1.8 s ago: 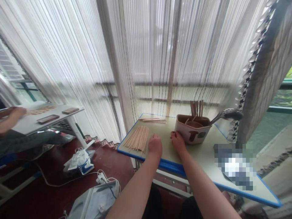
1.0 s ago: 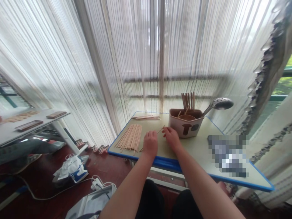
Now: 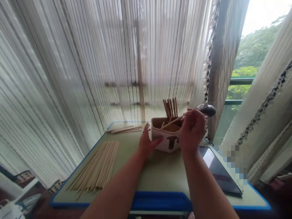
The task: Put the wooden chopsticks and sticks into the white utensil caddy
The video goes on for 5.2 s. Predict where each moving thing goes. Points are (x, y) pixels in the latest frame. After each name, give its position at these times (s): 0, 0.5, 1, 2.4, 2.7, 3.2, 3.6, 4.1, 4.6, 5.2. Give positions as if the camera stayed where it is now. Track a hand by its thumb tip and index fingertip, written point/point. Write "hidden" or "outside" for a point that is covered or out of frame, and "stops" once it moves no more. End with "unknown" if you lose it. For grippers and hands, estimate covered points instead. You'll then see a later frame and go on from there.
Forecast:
light wooden chopstick: (177, 119) (164, 125) hidden hidden hidden hidden hidden hidden hidden hidden
light wooden chopstick: hidden hidden hidden (124, 161) (132, 144) (137, 144) (200, 119) (168, 124) (166, 125) hidden
left hand: (161, 137)/(147, 122) (161, 138)/(152, 125) (144, 137)/(139, 128) (127, 157)/(130, 156) (128, 151)/(131, 145) (135, 150)/(137, 143) (148, 131)/(147, 127) (162, 137)/(152, 123) (163, 137)/(154, 124) (139, 140)/(135, 138)
right hand: (190, 114)/(189, 111) (168, 121)/(163, 121) (171, 125)/(181, 112) (146, 138)/(143, 133) (145, 136)/(146, 138) (147, 134)/(145, 135) (215, 124)/(207, 121) (173, 117)/(169, 121) (170, 118)/(167, 123) (149, 138)/(150, 129)

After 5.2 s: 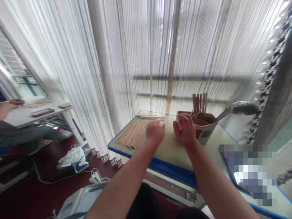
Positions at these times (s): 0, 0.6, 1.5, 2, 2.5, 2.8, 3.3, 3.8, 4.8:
light wooden chopstick: hidden (149, 139) (159, 128) (184, 121) (238, 118) (215, 115) (195, 115) (194, 116) hidden
left hand: (164, 125)/(161, 123) (156, 137)/(153, 136) (156, 129)/(156, 130) (169, 126)/(167, 121) (186, 129)/(178, 115) (187, 129)/(180, 117) (187, 129)/(181, 118) (184, 128)/(175, 117) (149, 138)/(149, 137)
right hand: (175, 123)/(177, 116) (171, 124)/(171, 119) (170, 120)/(169, 123) (210, 112)/(200, 118) (285, 122)/(259, 123) (225, 108)/(220, 113) (201, 109)/(196, 111) (201, 109)/(196, 111) (163, 138)/(162, 137)

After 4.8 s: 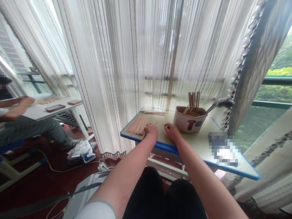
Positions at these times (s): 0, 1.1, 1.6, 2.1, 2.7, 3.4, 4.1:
light wooden chopstick: (149, 128) (206, 95) (188, 109) (188, 109) hidden hidden hidden
light wooden chopstick: (147, 131) (147, 131) (147, 131) (147, 131) (148, 132) (154, 125) (163, 118)
left hand: (153, 126)/(153, 127) (181, 119)/(174, 111) (183, 121)/(178, 114) (182, 122)/(178, 115) (160, 121)/(162, 122) (159, 120)/(160, 118) (164, 119)/(163, 118)
right hand: (165, 126)/(164, 126) (211, 92)/(208, 94) (190, 105)/(189, 105) (190, 104)/(187, 106) (175, 115)/(174, 110) (167, 116)/(166, 116) (172, 110)/(170, 112)

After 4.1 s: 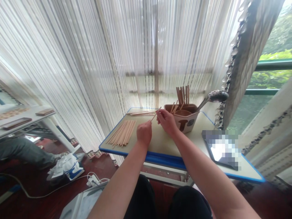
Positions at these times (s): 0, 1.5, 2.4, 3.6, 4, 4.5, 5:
light wooden chopstick: (152, 120) (179, 107) hidden hidden hidden hidden hidden
light wooden chopstick: hidden hidden hidden hidden (137, 132) (139, 132) (143, 129)
left hand: (151, 123)/(151, 121) (169, 119)/(162, 109) (172, 122)/(164, 111) (138, 132)/(140, 132) stops
right hand: (158, 112)/(157, 114) (182, 102)/(179, 102) (184, 102)/(185, 96) (153, 130)/(149, 126) (153, 130)/(149, 126) (150, 125)/(151, 125) (148, 122)/(149, 122)

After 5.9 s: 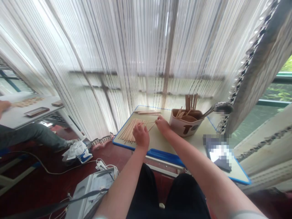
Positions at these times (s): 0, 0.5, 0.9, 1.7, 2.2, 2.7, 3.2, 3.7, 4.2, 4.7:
light wooden chopstick: (150, 130) (156, 117) (159, 126) (199, 97) (184, 112) (180, 115) hidden hidden hidden hidden
light wooden chopstick: hidden hidden hidden (148, 131) (148, 131) (148, 131) (148, 131) (148, 131) (148, 136) (160, 129)
left hand: (144, 127)/(142, 125) (155, 131)/(154, 128) (155, 132)/(154, 132) (178, 128)/(169, 117) (175, 126)/(169, 121) (173, 126)/(168, 122) (173, 125)/(168, 123) (164, 123)/(164, 126) (156, 128)/(157, 128) (167, 126)/(168, 121)
right hand: (155, 122)/(155, 124) (153, 122)/(152, 122) (167, 115)/(163, 116) (201, 83)/(198, 87) (188, 107)/(186, 106) (178, 110)/(182, 113) (179, 112)/(176, 112) (178, 136)/(179, 132) (181, 137)/(179, 133) (182, 134)/(180, 131)

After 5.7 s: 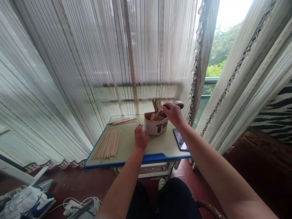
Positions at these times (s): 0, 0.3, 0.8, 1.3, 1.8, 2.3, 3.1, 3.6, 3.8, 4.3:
light wooden chopstick: (159, 111) (156, 116) hidden hidden hidden hidden hidden hidden hidden hidden
light wooden chopstick: hidden hidden hidden hidden (128, 144) (134, 134) (129, 144) (140, 136) (146, 139) (152, 137)
left hand: (145, 131)/(143, 125) (145, 132)/(143, 126) (144, 132)/(144, 128) (136, 138)/(131, 134) (130, 140)/(130, 139) (133, 136)/(133, 135) (130, 140)/(131, 139) (141, 137)/(142, 135) (146, 140)/(148, 139) (146, 139)/(146, 139)
right hand: (163, 106)/(162, 107) (156, 112)/(156, 113) (161, 115)/(159, 115) (159, 136)/(160, 130) (159, 136)/(160, 133) (157, 138)/(156, 137) (154, 142)/(154, 143) (156, 140)/(156, 140) (158, 140)/(156, 136) (166, 134)/(166, 132)

